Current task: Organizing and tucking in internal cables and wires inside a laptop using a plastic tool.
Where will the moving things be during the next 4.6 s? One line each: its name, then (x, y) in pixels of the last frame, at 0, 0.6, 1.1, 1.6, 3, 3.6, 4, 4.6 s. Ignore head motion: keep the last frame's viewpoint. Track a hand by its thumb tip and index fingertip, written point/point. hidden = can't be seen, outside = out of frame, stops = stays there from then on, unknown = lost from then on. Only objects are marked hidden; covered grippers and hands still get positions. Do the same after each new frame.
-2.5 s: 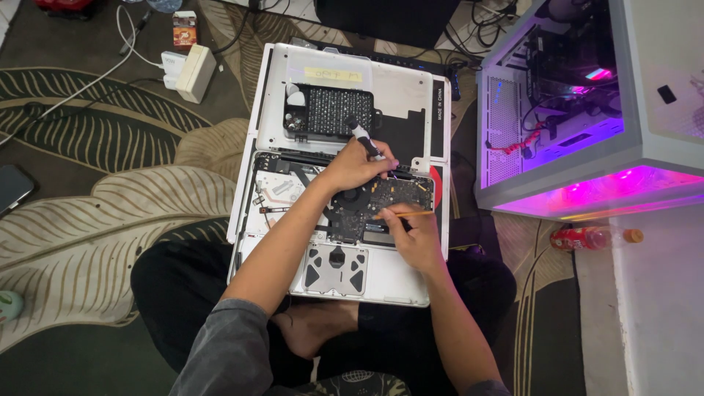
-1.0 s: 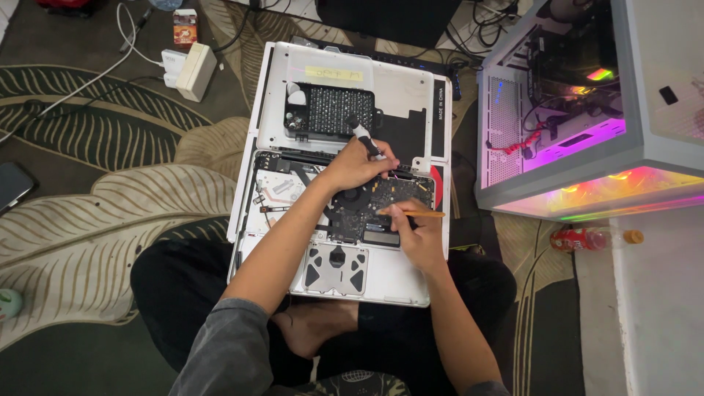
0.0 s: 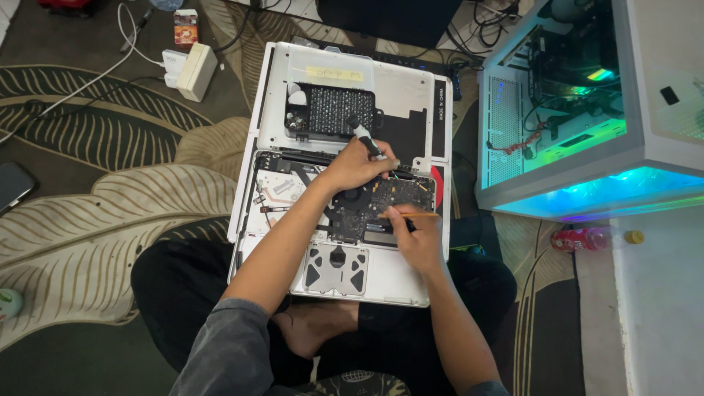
small orange-handled brush: (408, 215) (406, 212) (403, 208) (402, 204) (381, 196) (379, 194) (376, 198) (372, 197)
left hand: (390, 166)/(393, 170) (391, 166)/(393, 169) (390, 166)/(392, 169) (390, 160)/(391, 164) (383, 155)/(385, 155) (383, 157)/(385, 160) stops
right hand: (390, 212)/(383, 219) (389, 207)/(385, 218) (386, 210)/(385, 221) (387, 203)/(383, 215) (365, 195)/(361, 209) (361, 192)/(360, 208) (358, 196)/(359, 214) (357, 192)/(356, 214)

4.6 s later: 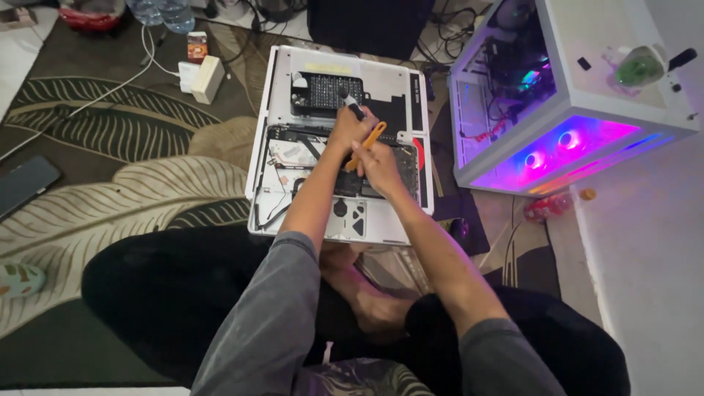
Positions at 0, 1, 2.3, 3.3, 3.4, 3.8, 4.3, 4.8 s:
small orange-handled brush: (366, 146) (369, 119) (391, 129) (407, 132) stops
black and white screwdriver: (356, 110) (347, 98) (351, 88) (358, 97) stops
left hand: (373, 119)/(373, 125) (369, 102)/(370, 110) (372, 97)/(376, 99) (375, 110)/(376, 111) stops
right hand: (354, 142)/(354, 163) (355, 120)/(359, 135) (380, 126)/(378, 140) (394, 129)/(390, 137) (394, 131)/(390, 141) (392, 127)/(389, 135) stops

